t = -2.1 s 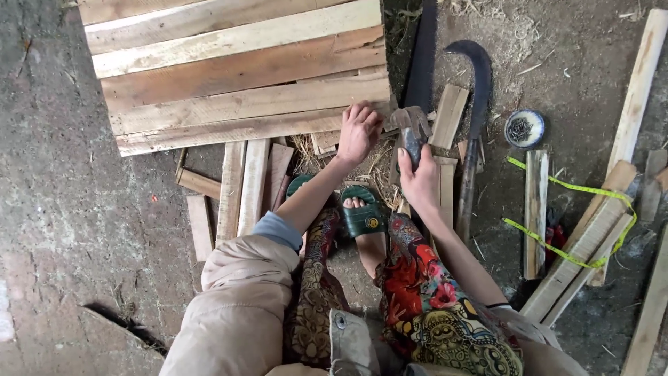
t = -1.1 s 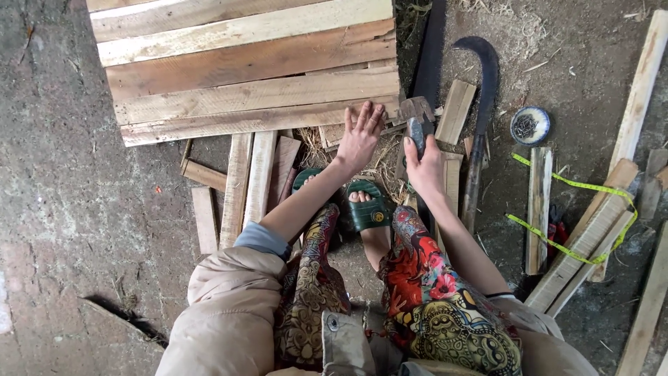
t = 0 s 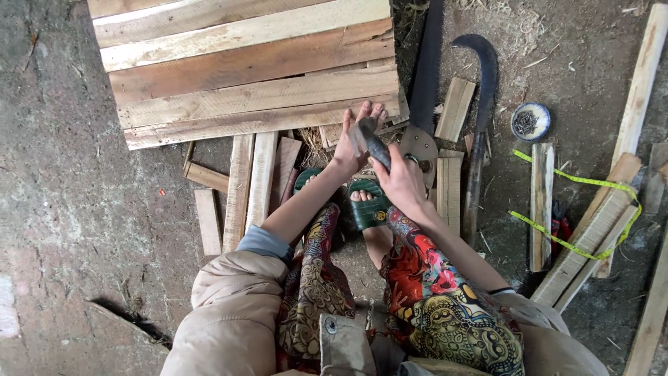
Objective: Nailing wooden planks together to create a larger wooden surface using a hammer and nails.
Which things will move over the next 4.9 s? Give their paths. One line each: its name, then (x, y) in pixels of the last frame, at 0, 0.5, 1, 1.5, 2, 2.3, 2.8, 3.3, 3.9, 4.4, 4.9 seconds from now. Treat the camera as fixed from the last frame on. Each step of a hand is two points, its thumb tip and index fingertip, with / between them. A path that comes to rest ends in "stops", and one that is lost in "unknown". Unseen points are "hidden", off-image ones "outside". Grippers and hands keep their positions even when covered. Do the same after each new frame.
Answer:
claw hammer: (380, 153) (433, 141) (430, 146) (414, 135) (413, 136) (403, 133) (424, 130) (439, 127) (421, 133) (411, 128) (412, 129)
left hand: (368, 141)/(386, 112) (377, 153)/(388, 111) (384, 154)/(385, 111) (386, 153)/(386, 109) (385, 154)/(385, 108) (382, 153)/(384, 110) (382, 153)/(380, 109) (366, 148)/(380, 113) (359, 145)/(380, 112) (360, 150)/(379, 117) (366, 153)/(377, 108)
right hand: (371, 159)/(381, 157) (416, 143)/(428, 150) (415, 147)/(425, 155) (406, 136)/(408, 147) (405, 138)/(408, 147) (391, 135)/(402, 142) (414, 137)/(416, 141) (418, 128)/(431, 131) (407, 138)/(418, 148) (402, 135)/(411, 137) (399, 135)/(410, 136)

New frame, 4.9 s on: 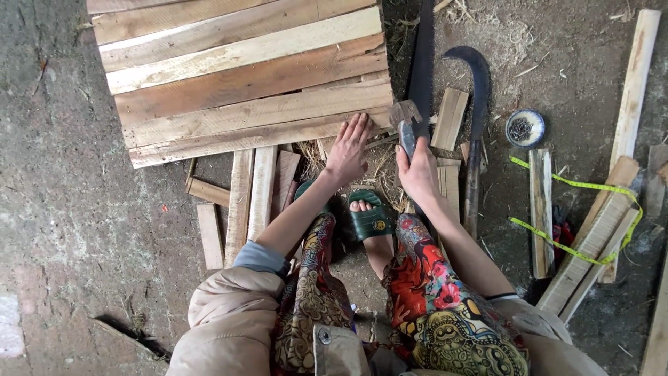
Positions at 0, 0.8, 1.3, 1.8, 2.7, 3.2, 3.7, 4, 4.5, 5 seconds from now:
claw hammer: (408, 140) (405, 142) (419, 129) (424, 134) (419, 140) (414, 135) (438, 165) (435, 176) (427, 148) (414, 132)
left hand: (364, 163)/(373, 119) (355, 151)/(368, 121) (356, 148)/(370, 120) (355, 153)/(370, 120) (355, 150)/(369, 121) (355, 147)/(368, 120) (371, 120)/(369, 118) (369, 119)/(367, 120) (363, 130)/(369, 114) (364, 135)/(371, 114)
right hand: (395, 146)/(406, 146) (400, 144)/(405, 148) (408, 136)/(420, 140) (411, 137)/(418, 142) (408, 145)/(416, 154) (400, 141)/(410, 149) (426, 167)/(432, 180) (427, 177)/(433, 188) (416, 158)/(424, 149) (409, 140)/(422, 122)

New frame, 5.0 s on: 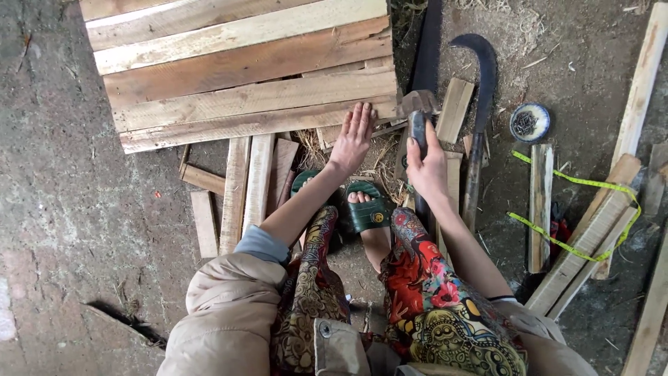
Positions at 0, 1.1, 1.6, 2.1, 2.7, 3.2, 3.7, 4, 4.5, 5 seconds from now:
claw hammer: (419, 131) (410, 131) (460, 128) (490, 132) (474, 133) (455, 126) (431, 164) (440, 183) stops
left hand: (366, 132)/(375, 110) (362, 136)/(373, 111) (362, 136)/(373, 111) (361, 138)/(372, 113) (362, 136)/(371, 112) (364, 139)/(374, 114) (365, 136)/(375, 113) (373, 125)/(379, 119) (375, 122)/(378, 114) (211, 134)/(202, 125)
right hand: (413, 139)/(427, 120) (401, 139)/(416, 118) (433, 137)/(453, 110) (470, 131)/(512, 95) (448, 136)/(474, 109) (448, 129)/(464, 104) (429, 166)/(434, 146) (407, 109)/(407, 95) (414, 97)/(416, 93) (404, 87)/(409, 98)

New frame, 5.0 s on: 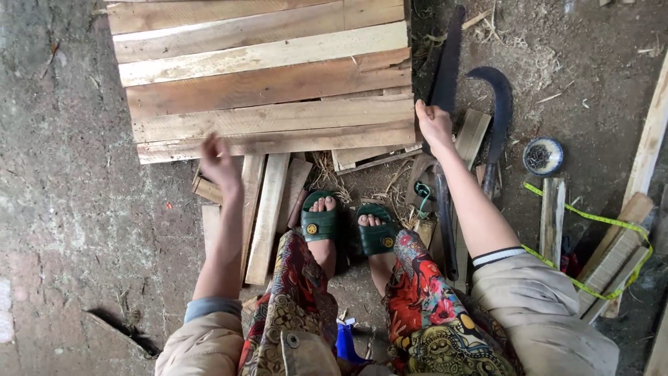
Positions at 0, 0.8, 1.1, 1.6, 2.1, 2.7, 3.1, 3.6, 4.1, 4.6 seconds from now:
wooden plank panel: (266, 65) (269, 67) (271, 67) (265, 88) (258, 92) (251, 107) stops
left hand: (225, 141)/(218, 132) (188, 150)/(201, 153) (190, 151)/(201, 153) (176, 157)/(186, 157) (204, 158)/(211, 158) (200, 165)/(208, 165) (203, 166)/(207, 172) (205, 165)/(216, 170) (203, 165)/(218, 168) (203, 164)/(218, 165)
right hand: (414, 104)/(419, 115) (403, 103)/(416, 114) (402, 106)/(412, 117) (387, 155)/(393, 163) (377, 161)/(386, 173) (370, 188)/(380, 196) (380, 79)/(403, 43) (379, 55)/(393, 26) (387, 37)/(409, 18) (382, 52)/(399, 53)

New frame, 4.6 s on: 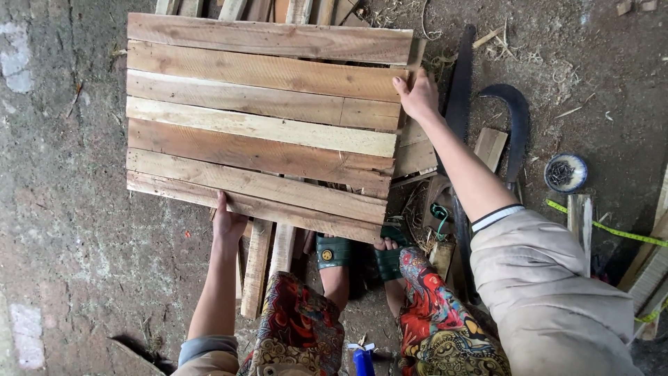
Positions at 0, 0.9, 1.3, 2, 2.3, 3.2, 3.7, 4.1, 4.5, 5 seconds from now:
left hand: (218, 193)/(233, 192) (219, 193)/(232, 192) (220, 190)/(237, 189) (229, 195)/(236, 192) (230, 195)/(236, 192) (230, 196)/(236, 193) (231, 201)/(236, 199) (230, 206)/(234, 204) (229, 202)/(233, 199) (229, 200)/(233, 198)
right hand: (395, 76)/(414, 75) (393, 84)/(405, 72) (404, 100)/(416, 92) (379, 178)/(403, 152) (375, 181)/(398, 155) (374, 181)/(399, 152) (413, 102)/(428, 82) (397, 75)/(415, 33) (403, 73)/(409, 41) (400, 75)/(408, 38)

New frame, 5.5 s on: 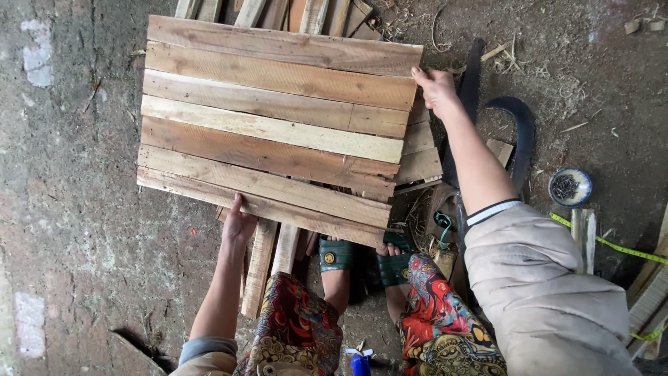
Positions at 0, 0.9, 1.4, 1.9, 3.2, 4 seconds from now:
wooden plank panel: (272, 132) (272, 133) (270, 132) (268, 128) (270, 96) (274, 88)
left hand: (237, 196)/(242, 195) (238, 195)/(241, 193) (237, 194)/(239, 193) (235, 190)/(242, 188) (246, 169)/(250, 169) (251, 160)/(258, 158)
right hand: (413, 69)/(413, 78) (414, 70)/(411, 83) (414, 68)/(412, 76) (400, 123)/(410, 127) (400, 63)/(404, 62) (399, 162)/(413, 144)

